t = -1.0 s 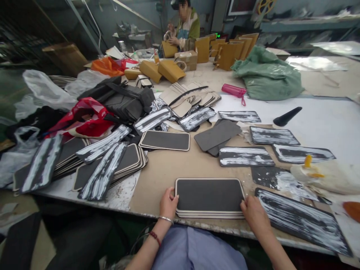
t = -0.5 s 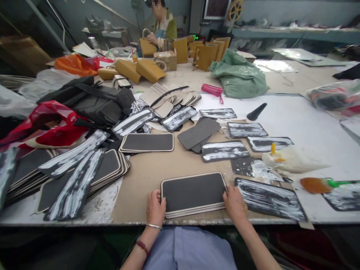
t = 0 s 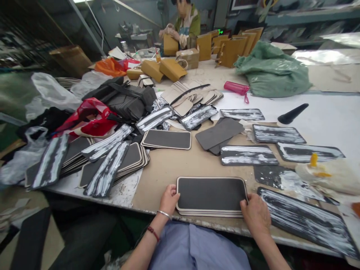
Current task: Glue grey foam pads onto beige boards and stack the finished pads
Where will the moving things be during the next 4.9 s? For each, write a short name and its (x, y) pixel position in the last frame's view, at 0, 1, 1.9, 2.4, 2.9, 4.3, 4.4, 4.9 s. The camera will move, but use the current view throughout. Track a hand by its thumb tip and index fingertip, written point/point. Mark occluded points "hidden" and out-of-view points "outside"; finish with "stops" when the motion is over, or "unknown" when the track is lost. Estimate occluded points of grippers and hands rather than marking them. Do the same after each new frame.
beige board with grey foam pad: (211, 194) (212, 193) (228, 196) (233, 191) (238, 186) (202, 183) stops
right hand: (246, 200)/(248, 197) (250, 200)/(252, 199) (273, 205)/(277, 201) unknown

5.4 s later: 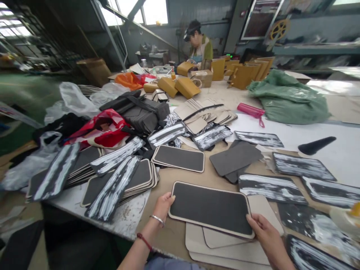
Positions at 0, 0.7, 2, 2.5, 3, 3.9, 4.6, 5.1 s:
beige board with grey foam pad: (210, 208) (176, 159) stops
grey foam pad: (271, 188) (271, 188) (289, 193) (298, 192) (298, 251) (240, 247) (237, 238) (234, 236)
beige board: (247, 221) (247, 221) hidden hidden (232, 241) (232, 241) (230, 234) (227, 233)
left hand: (178, 195)/(178, 196) (159, 151)/(158, 150) unknown
right hand: (246, 215)/(245, 220) (205, 167)/(205, 166) (242, 189)/(246, 186) (258, 193)/(255, 189) outside (286, 259)/(290, 269) (275, 250)/(276, 256) (273, 249)/(273, 254)

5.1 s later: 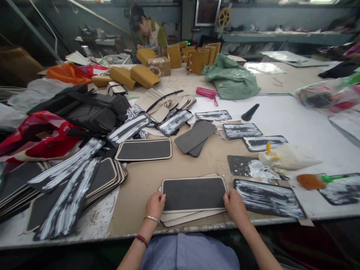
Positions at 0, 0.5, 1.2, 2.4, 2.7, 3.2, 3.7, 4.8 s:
grey foam pad: (193, 194) (194, 195) (196, 194) (193, 194) (193, 194) (197, 194) (197, 194) (209, 198)
beige board: (193, 196) (194, 196) (195, 195) (193, 196) (193, 196) (196, 194) (197, 194) (208, 199)
left hand: (163, 195)/(164, 202) (164, 195)/(164, 202) (164, 196)/(164, 202) (164, 195)/(163, 202) (164, 195)/(163, 200) (163, 196)/(163, 191) (164, 195)/(162, 192) (194, 214)/(201, 205)
right hand: (227, 194)/(227, 197) (227, 194)/(227, 196) (226, 193)/(227, 197) (228, 194)/(227, 196) (227, 194)/(227, 191) (227, 192)/(228, 192) (226, 190)/(225, 192) (238, 201)/(238, 197)

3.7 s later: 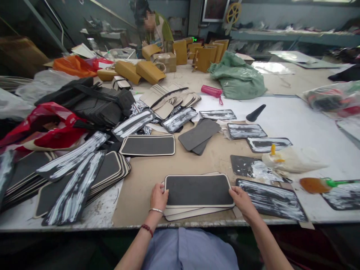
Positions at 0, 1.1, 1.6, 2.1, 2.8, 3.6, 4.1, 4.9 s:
grey foam pad: (199, 191) (210, 195) (204, 177) (161, 155) (149, 143) stops
beige board: (199, 191) (209, 196) (204, 177) (160, 155) (149, 144) stops
grey foam pad: (271, 200) (271, 200) (271, 200) (271, 200) (271, 200) (271, 200) (269, 199) (278, 212)
beige board: hidden hidden hidden hidden (181, 184) (184, 193) (182, 185) (187, 182)
left hand: (166, 190)/(164, 187) (195, 210)/(202, 201) (150, 178)/(165, 177) (125, 147)/(126, 152) (123, 142)/(122, 143) (162, 193)/(162, 194) (161, 186)/(161, 183) (194, 183)/(193, 182)
right hand: (228, 189)/(227, 190) (240, 200)/(240, 196) unknown

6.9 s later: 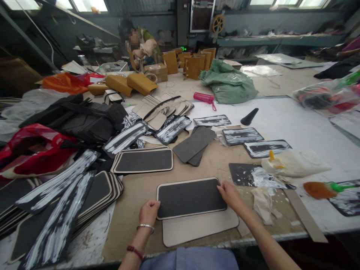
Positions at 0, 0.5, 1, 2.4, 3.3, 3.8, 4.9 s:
left hand: (160, 201)/(159, 206) (159, 201)/(158, 206) (159, 202)/(159, 207) (157, 205)/(167, 192) (159, 205)/(172, 195) (159, 206)/(172, 194) (160, 202)/(164, 197)
right hand: (219, 186)/(222, 190) (218, 186)/(221, 190) (218, 186)/(219, 189) (217, 186)/(219, 189) (192, 196)/(194, 180) (201, 193)/(204, 178) (166, 212)/(170, 197)

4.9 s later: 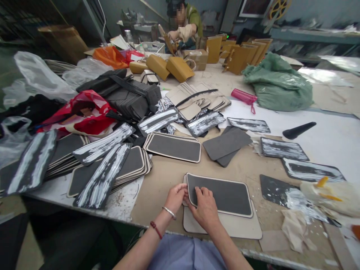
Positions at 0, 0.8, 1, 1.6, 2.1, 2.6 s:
grey foam pad: (219, 195) (222, 198) (228, 202) (209, 198) (191, 186) (177, 161)
beige board: (219, 196) (221, 199) (228, 203) (209, 198) (191, 187) (177, 161)
left hand: (186, 190)/(189, 187) (197, 189)/(199, 189) (203, 192)/(205, 190) (199, 195)/(194, 189) (169, 184)/(167, 179) (153, 155)/(154, 154)
right hand: (190, 200)/(195, 189) (199, 234)/(194, 217) (192, 232)/(190, 208) (211, 211)/(207, 202) (229, 193)/(221, 192) (205, 167)/(204, 168)

